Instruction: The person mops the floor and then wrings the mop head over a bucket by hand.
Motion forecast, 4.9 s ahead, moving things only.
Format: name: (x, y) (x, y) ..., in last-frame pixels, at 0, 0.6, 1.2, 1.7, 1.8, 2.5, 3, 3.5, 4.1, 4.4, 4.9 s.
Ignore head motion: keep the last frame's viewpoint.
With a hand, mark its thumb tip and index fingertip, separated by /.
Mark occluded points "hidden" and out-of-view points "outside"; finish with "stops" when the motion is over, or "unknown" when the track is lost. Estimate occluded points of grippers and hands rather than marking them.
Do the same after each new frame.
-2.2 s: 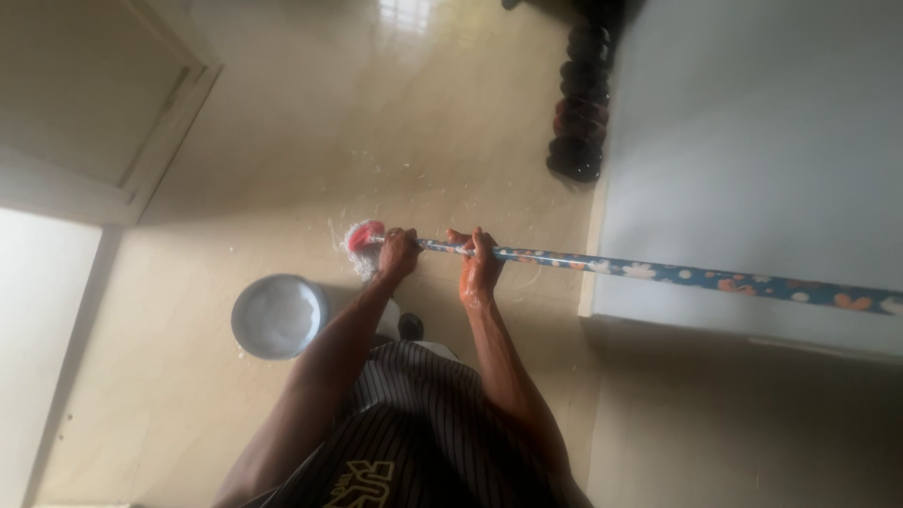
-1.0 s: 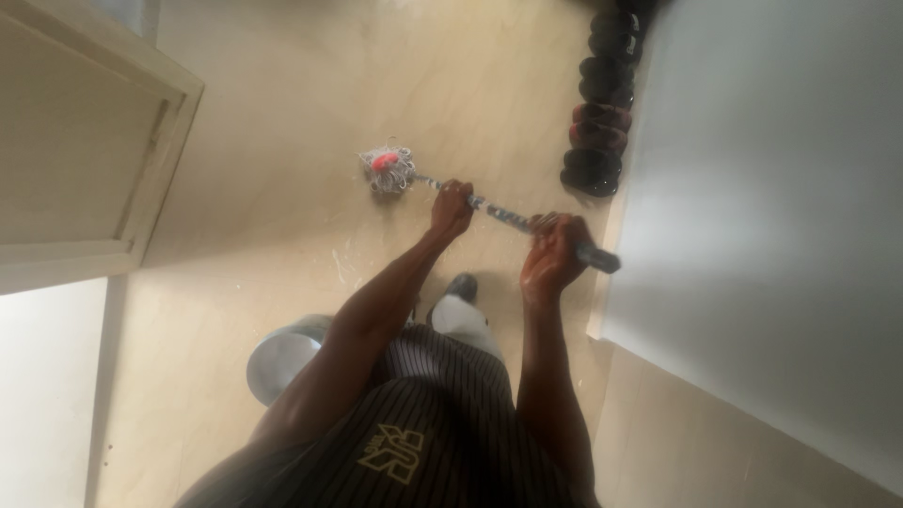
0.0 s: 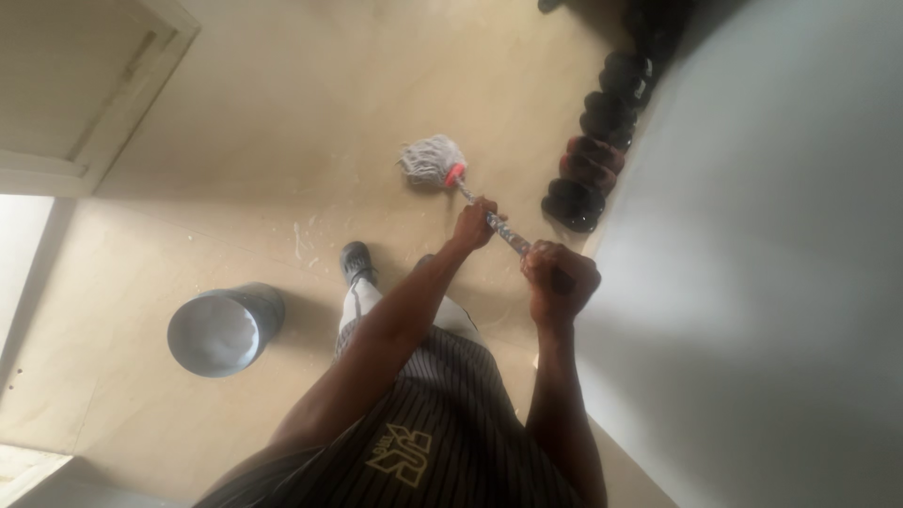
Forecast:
string mop with red cap and floral handle: (453, 176) (400, 189) (378, 214) (369, 165) (369, 151) (350, 173) (350, 194) (359, 200) (389, 161) (410, 172) (398, 175)
left hand: (503, 217)/(490, 217) (472, 223)/(464, 224) (451, 223)/(445, 226) (461, 192)/(453, 196) (449, 186)/(443, 187) (433, 199)/(424, 206) (441, 201)/(431, 209) (444, 208)/(439, 212) (466, 202)/(455, 200) (471, 221)/(461, 220) (464, 218)/(456, 217)
right hand: (533, 249)/(536, 265) (567, 231)/(560, 257) (532, 202)/(533, 231) (601, 226)/(591, 256) (550, 222)/(543, 249) (492, 218)/(497, 241) (515, 198)/(522, 228) (526, 188)/(530, 221) (534, 231)/(527, 260) (542, 250)/(537, 272) (568, 252)/(542, 277)

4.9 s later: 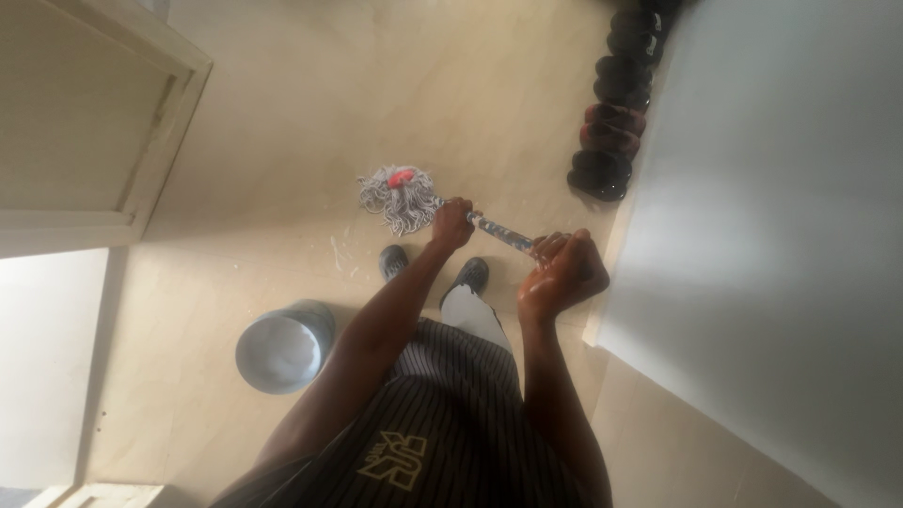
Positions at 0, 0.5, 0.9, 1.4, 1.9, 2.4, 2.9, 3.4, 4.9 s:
string mop with red cap and floral handle: (402, 179) (399, 188) (425, 167) (422, 183) (411, 219) (418, 215) (427, 206) (441, 206) (448, 222)
left hand: (477, 212)/(469, 212) (500, 199)/(493, 201) (513, 199)/(506, 199) (507, 211)/(496, 216) (496, 220)/(491, 224) (506, 223)/(495, 230) (513, 242)/(502, 245) (525, 241)/(515, 243) (537, 252)/(524, 256)
right hand: (581, 230)/(557, 259) (633, 223)/(629, 226) (596, 236)/(580, 242) (566, 237)/(570, 265) (547, 217)/(547, 241) (545, 230)/(544, 258) (541, 290)/(540, 319) (547, 289)/(543, 317) (594, 260)/(587, 295)

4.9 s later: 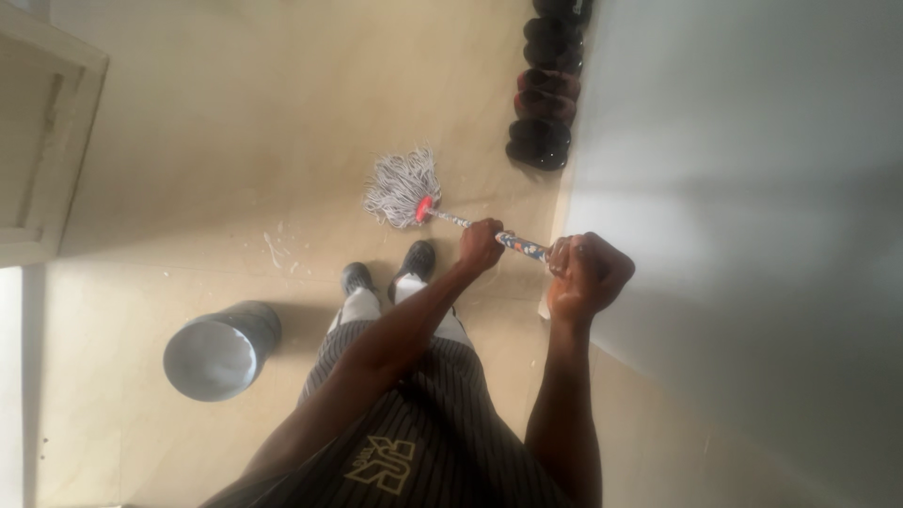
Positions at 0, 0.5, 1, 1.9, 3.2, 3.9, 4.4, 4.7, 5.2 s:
string mop with red cap and floral handle: (425, 209) (434, 201) (356, 185) (365, 202) (332, 193) (290, 238) (280, 193) (325, 179) (317, 212)
left hand: (513, 232)/(499, 237) (533, 233)/(521, 240) (450, 215)/(451, 212) (473, 219)/(465, 225) (422, 212)/(412, 218) (376, 223)/(371, 230) (417, 189)/(410, 199) (421, 203)/(413, 205) (420, 202)/(411, 206)
right hand: (578, 238)/(574, 273) (646, 273)/(637, 309) (545, 235)/(540, 261) (560, 234)/(556, 262) (434, 247)/(456, 265) (373, 237)/(389, 266) (479, 208)/(490, 244) (393, 249)/(404, 267) (421, 213)/(435, 242)

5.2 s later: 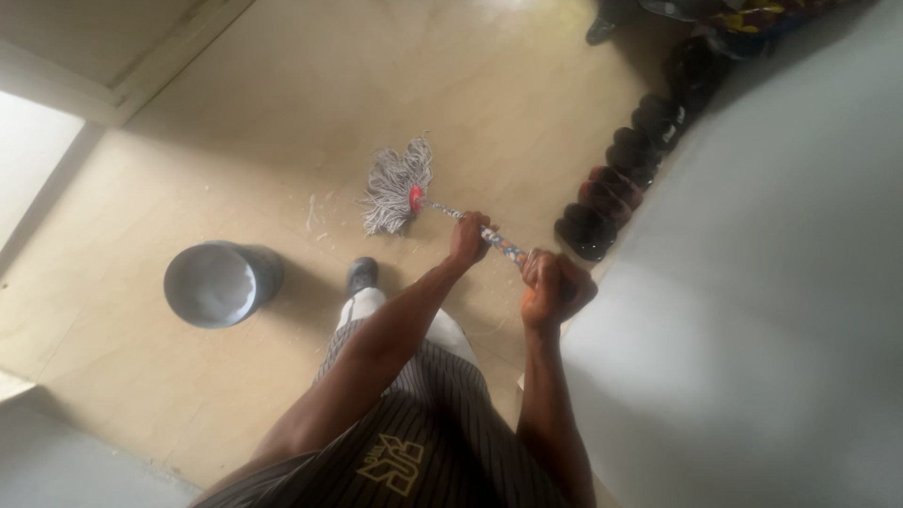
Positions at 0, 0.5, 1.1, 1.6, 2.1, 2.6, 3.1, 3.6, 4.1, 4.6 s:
string mop with red cap and floral handle: (416, 199) (435, 212) (458, 196) (421, 193) (376, 198) (340, 212) (333, 208) (320, 239) (359, 205) (385, 172)
left hand: (496, 226)/(486, 226) (511, 245)/(505, 241) (565, 276)/(558, 275) (484, 239)/(487, 228) (456, 236)/(449, 232) (426, 241)/(427, 237) (426, 235)/(428, 226) (444, 252)/(442, 251) (455, 243)/(447, 240) (469, 221)/(462, 220)
right hand: (544, 252)/(544, 283) (588, 270)/(583, 303) (735, 446)/(717, 406) (552, 274)/(541, 294) (510, 259)/(497, 279) (490, 241)/(484, 269) (488, 228)/(488, 262) (554, 238)/(548, 267) (496, 243)/(491, 276) (491, 256)/(485, 280)

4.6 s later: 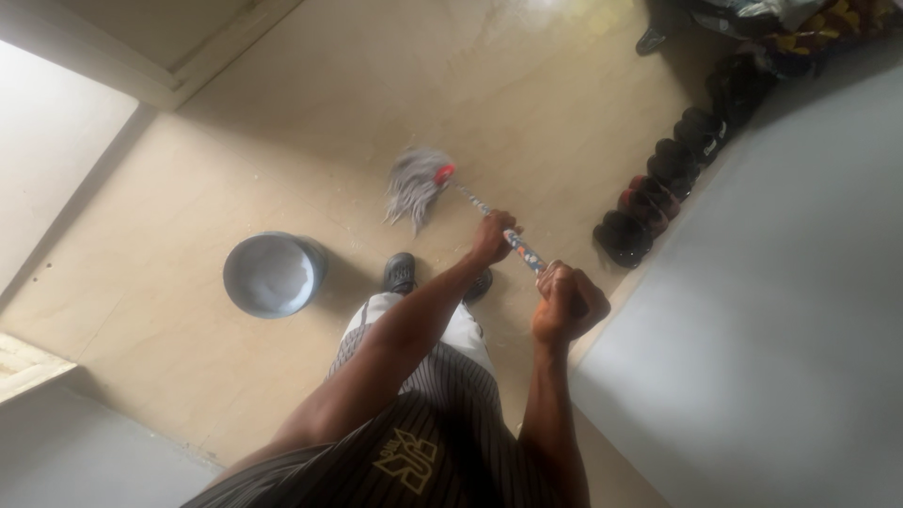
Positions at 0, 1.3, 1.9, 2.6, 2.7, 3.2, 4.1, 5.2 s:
string mop with red cap and floral handle: (444, 174) (474, 169) (447, 224) (481, 151) (492, 152) (512, 196) (462, 166) (504, 199)
left hand: (518, 228)/(511, 226) (567, 260)/(566, 256) (533, 268)/(530, 269) (537, 236)/(531, 228) (534, 235)/(532, 231) (557, 264)/(555, 253) (524, 222)/(519, 218) (620, 279)/(614, 265)
right hand: (560, 270)/(552, 295) (765, 362)/(720, 384) (664, 299)/(642, 329) (578, 272)/(565, 286) (567, 281)/(561, 290) (600, 290)/(589, 303) (582, 267)/(579, 284) (812, 368)/(763, 394)

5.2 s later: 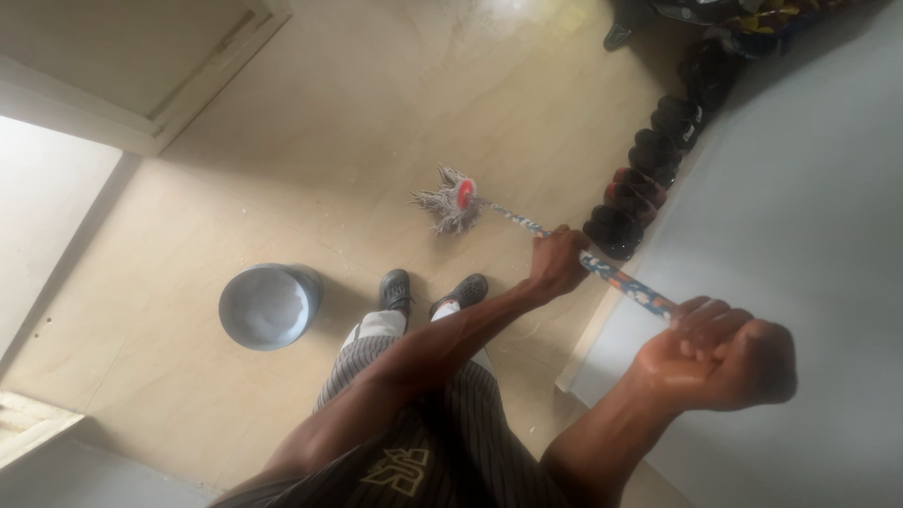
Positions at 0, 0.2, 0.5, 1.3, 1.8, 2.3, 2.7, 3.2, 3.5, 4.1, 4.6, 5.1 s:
string mop with red cap and floral handle: (466, 195) (433, 187) (394, 201) (458, 199) (409, 178) (396, 174) (401, 155) (391, 201) (403, 190) (380, 242) (466, 209) (521, 214)
left hand: (592, 262)/(586, 249) (557, 251)/(550, 250) (495, 235)/(491, 234) (545, 247)/(539, 245) (498, 221)/(490, 219) (480, 216)/(471, 210) (473, 213)/(464, 207) (478, 226)/(469, 228) (492, 230)/(483, 230) (504, 249)/(500, 250) (554, 256)/(543, 255) (601, 277)/(587, 277)
right hand: (760, 316)/(722, 348) (726, 303)/(693, 329) (580, 240)/(570, 272) (638, 271)/(614, 303) (552, 247)/(537, 270) (511, 240)/(501, 260) (487, 244)/(479, 265) (505, 236)/(497, 263) (537, 241)/(528, 268) (614, 253)/(608, 288) (601, 286)/(595, 303) (662, 317)/(656, 345)

